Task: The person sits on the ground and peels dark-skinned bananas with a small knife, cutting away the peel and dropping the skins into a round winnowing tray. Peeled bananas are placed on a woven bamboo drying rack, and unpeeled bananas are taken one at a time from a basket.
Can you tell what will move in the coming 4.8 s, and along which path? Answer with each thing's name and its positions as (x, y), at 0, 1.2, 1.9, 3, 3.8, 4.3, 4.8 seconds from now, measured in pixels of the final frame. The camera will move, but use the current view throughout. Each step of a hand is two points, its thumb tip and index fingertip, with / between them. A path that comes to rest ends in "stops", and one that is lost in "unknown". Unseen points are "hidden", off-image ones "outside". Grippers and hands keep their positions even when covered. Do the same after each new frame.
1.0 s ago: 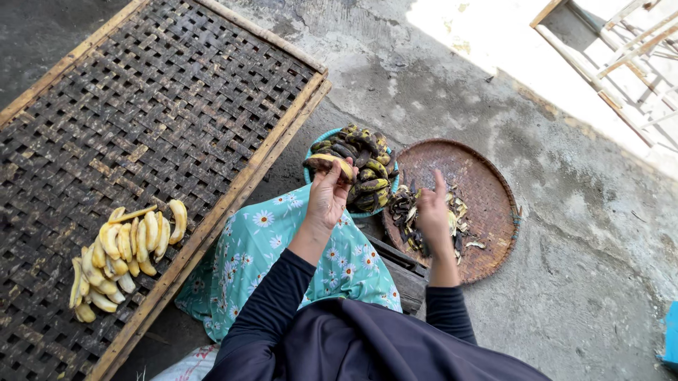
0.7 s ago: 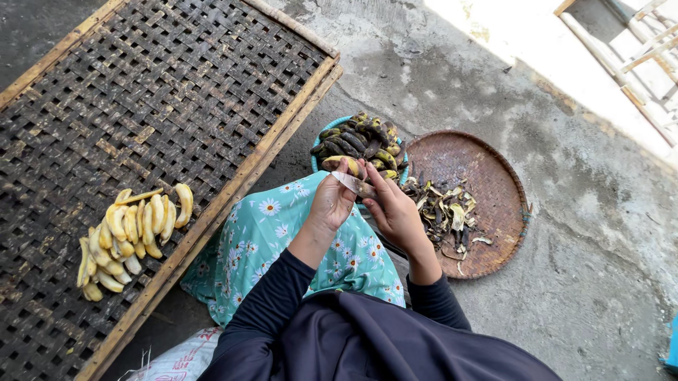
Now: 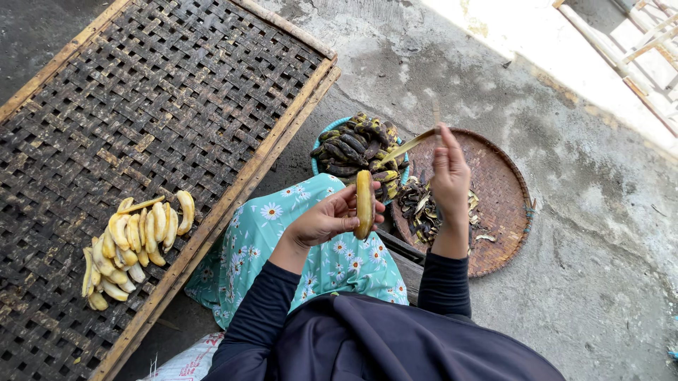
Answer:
partly peeled banana: (364, 203) (353, 183) (314, 166) (339, 184) (342, 182) (341, 177) (344, 174)
small knife: hidden (382, 176) (423, 172) (364, 183) (423, 172) (375, 161) (380, 159)
left hand: (362, 223)/(379, 184) (356, 189)/(352, 169) (309, 169)/(305, 146) (340, 184)/(335, 153) (353, 181)/(348, 159) (348, 179)/(343, 162) (354, 183)/(349, 162)
right hand: (437, 150)/(438, 128) (364, 179)/(365, 176) (407, 172)/(406, 169) (360, 191)/(363, 183) (402, 159)/(404, 149) (354, 166)/(352, 166) (356, 166)/(356, 167)

